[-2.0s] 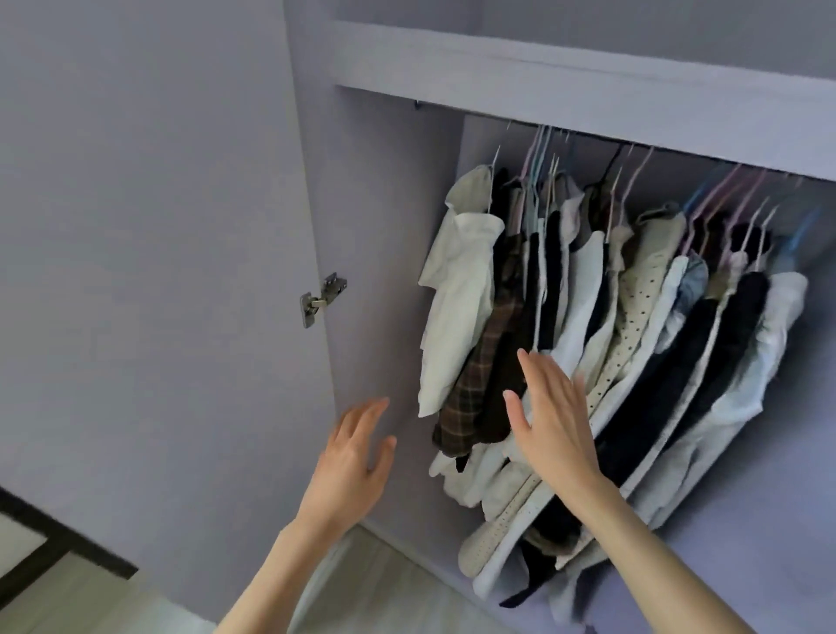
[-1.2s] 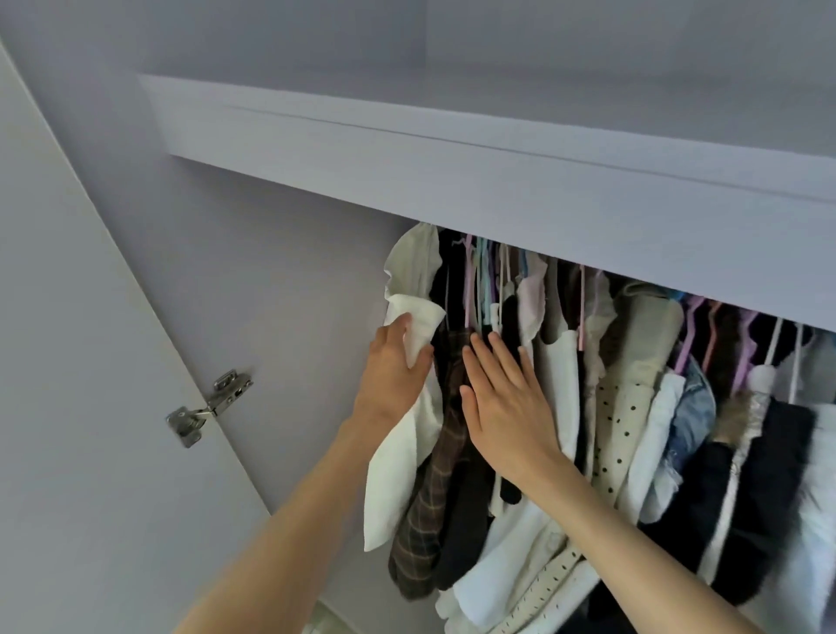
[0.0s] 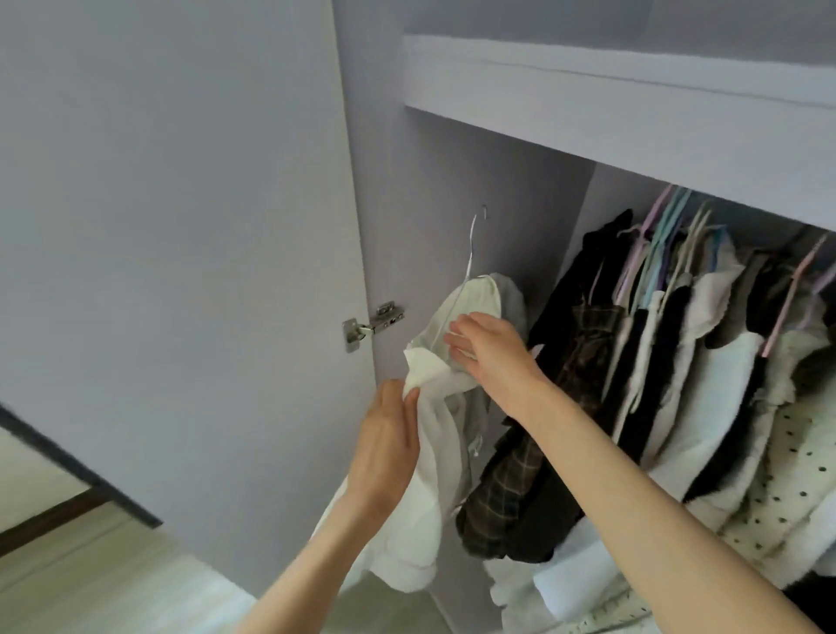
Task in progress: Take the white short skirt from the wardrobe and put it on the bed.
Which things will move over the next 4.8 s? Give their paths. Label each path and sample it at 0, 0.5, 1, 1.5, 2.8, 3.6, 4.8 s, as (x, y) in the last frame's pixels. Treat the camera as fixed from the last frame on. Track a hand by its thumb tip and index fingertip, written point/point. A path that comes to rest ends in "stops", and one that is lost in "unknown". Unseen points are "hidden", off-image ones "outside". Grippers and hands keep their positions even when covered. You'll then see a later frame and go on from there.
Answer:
white pleated short skirt: (431, 444) outside outside outside hidden hidden hidden
left hand: (414, 388)/(415, 403) outside outside unknown
right hand: (454, 319)/(442, 324) (330, 556)/(318, 566) outside outside unknown

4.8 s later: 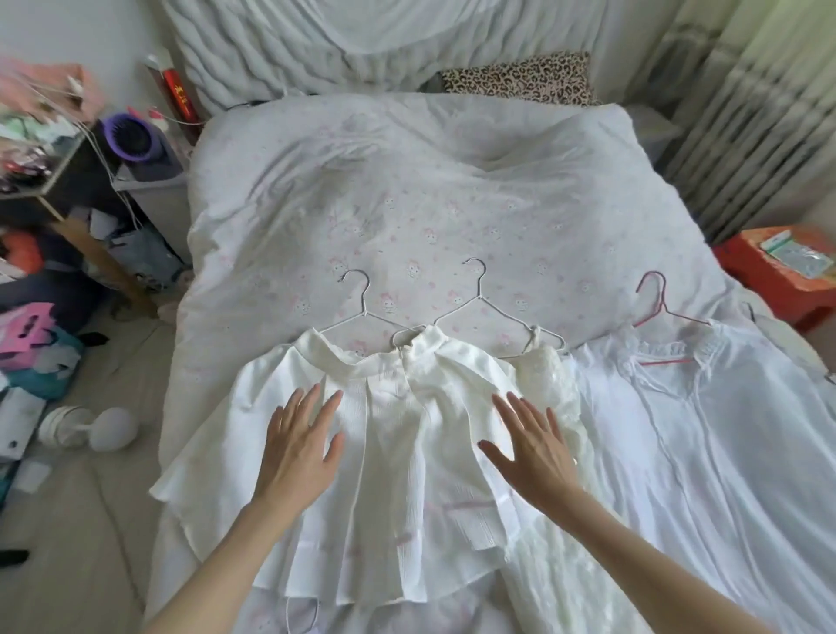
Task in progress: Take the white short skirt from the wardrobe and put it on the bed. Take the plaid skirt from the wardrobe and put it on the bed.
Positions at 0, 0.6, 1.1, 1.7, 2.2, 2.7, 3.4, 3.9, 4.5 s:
left hand: (334, 435)/(331, 404) outside unknown
right hand: (482, 441)/(495, 394) outside unknown

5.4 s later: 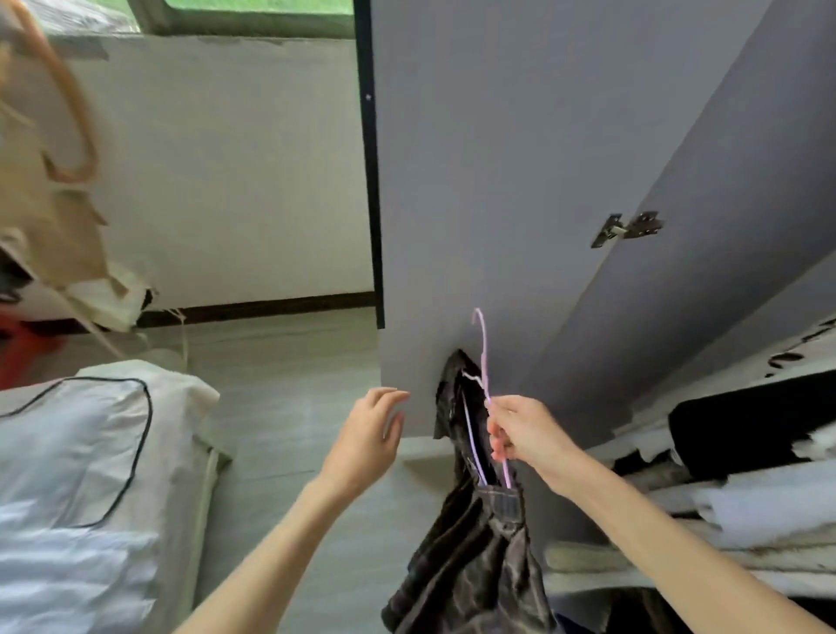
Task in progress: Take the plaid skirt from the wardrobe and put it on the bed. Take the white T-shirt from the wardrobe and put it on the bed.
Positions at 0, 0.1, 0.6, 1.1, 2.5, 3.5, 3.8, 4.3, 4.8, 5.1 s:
brown plaid pleated skirt: (477, 543) (464, 560) (193, 508) outside outside outside stops
left hand: (398, 409)/(406, 389) (333, 432)/(343, 413) outside outside outside outside outside (258, 352)/(274, 312) (558, 358)/(578, 339) (730, 308)/(749, 292)
right hand: (490, 407)/(481, 419) (436, 424)/(429, 441) (53, 505)/(116, 504) outside outside outside outside (373, 369)/(418, 334) (700, 410)/(748, 398) outside

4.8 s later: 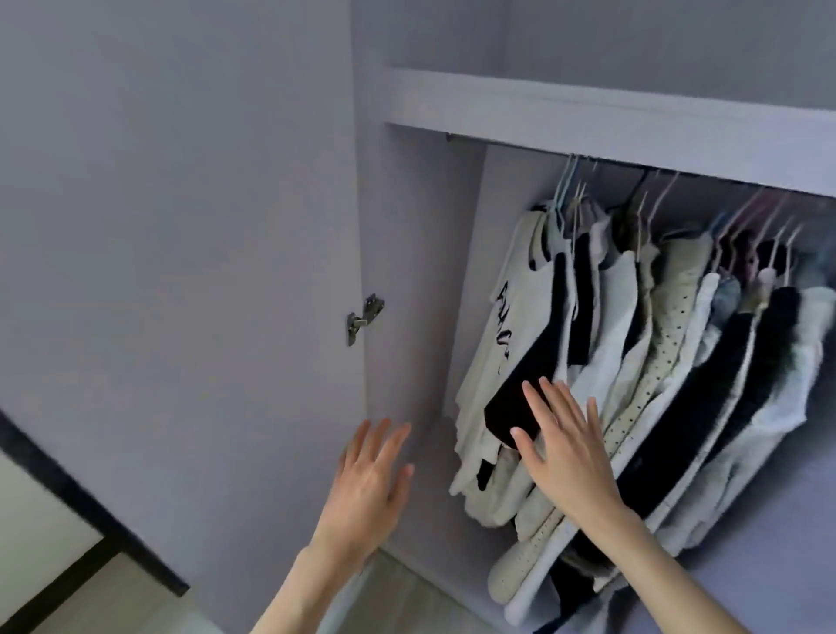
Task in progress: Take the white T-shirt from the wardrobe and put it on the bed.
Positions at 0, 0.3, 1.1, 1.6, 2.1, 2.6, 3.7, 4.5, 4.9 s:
white T-shirt with red lettering: (503, 340) (503, 340) (503, 340) (512, 335) (492, 372) (483, 417) outside hidden hidden
left hand: (410, 467)/(408, 433) (476, 341)/(475, 322) (578, 304)/(564, 275) (583, 262)/(587, 265) (537, 235)/(540, 235) (500, 333)/(515, 327) unknown
right hand: (516, 427)/(526, 393) (545, 325)/(550, 314) (614, 306)/(605, 276) (606, 309)/(604, 275) (600, 298)/(593, 275) (517, 284)/(502, 282) outside unknown

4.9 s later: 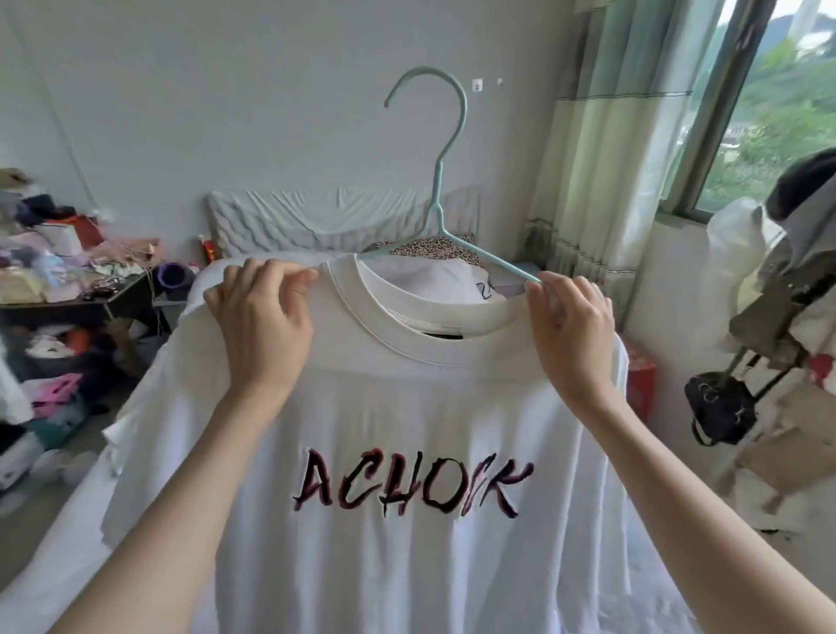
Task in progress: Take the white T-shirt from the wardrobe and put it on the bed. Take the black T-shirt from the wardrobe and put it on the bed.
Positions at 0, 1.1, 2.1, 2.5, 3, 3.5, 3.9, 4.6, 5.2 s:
white T-shirt with red lettering: (405, 490) (395, 427) (388, 463) stops
left hand: (298, 265)/(299, 278) (354, 346)/(349, 353) (381, 351)/(381, 341) (463, 360)/(470, 342) (791, 623)/(828, 599) unknown
right hand: (537, 282)/(533, 281) (430, 350)/(431, 357) (437, 360)/(446, 343) (509, 373)/(535, 358) outside unknown

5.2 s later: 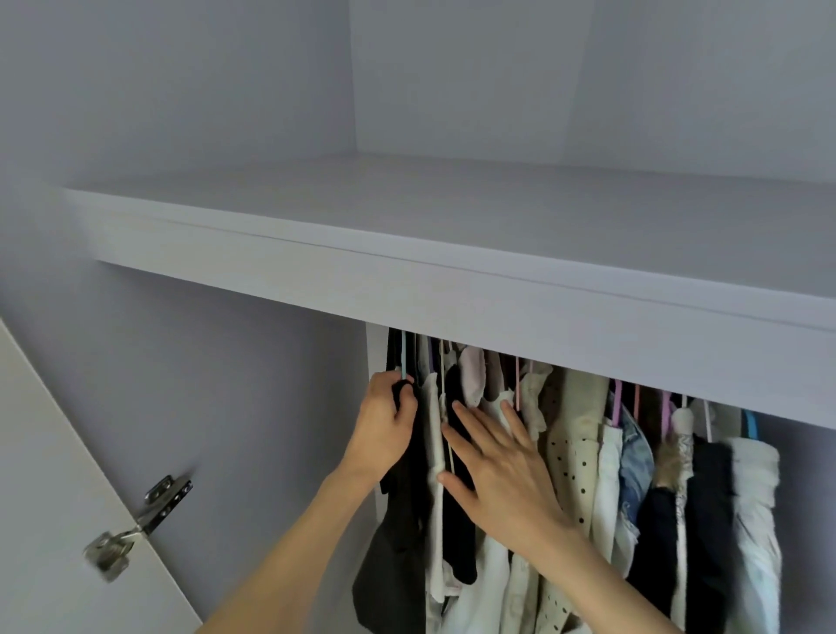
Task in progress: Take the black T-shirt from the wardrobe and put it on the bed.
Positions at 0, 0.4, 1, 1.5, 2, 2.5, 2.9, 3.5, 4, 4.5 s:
black T-shirt with butterfly print: (398, 510) (366, 564) outside outside hidden hidden hidden hidden hidden hidden
left hand: (404, 386)/(405, 378) (359, 450)/(367, 443) outside unknown
right hand: (441, 469)/(449, 432) (440, 443)/(430, 423) outside unknown

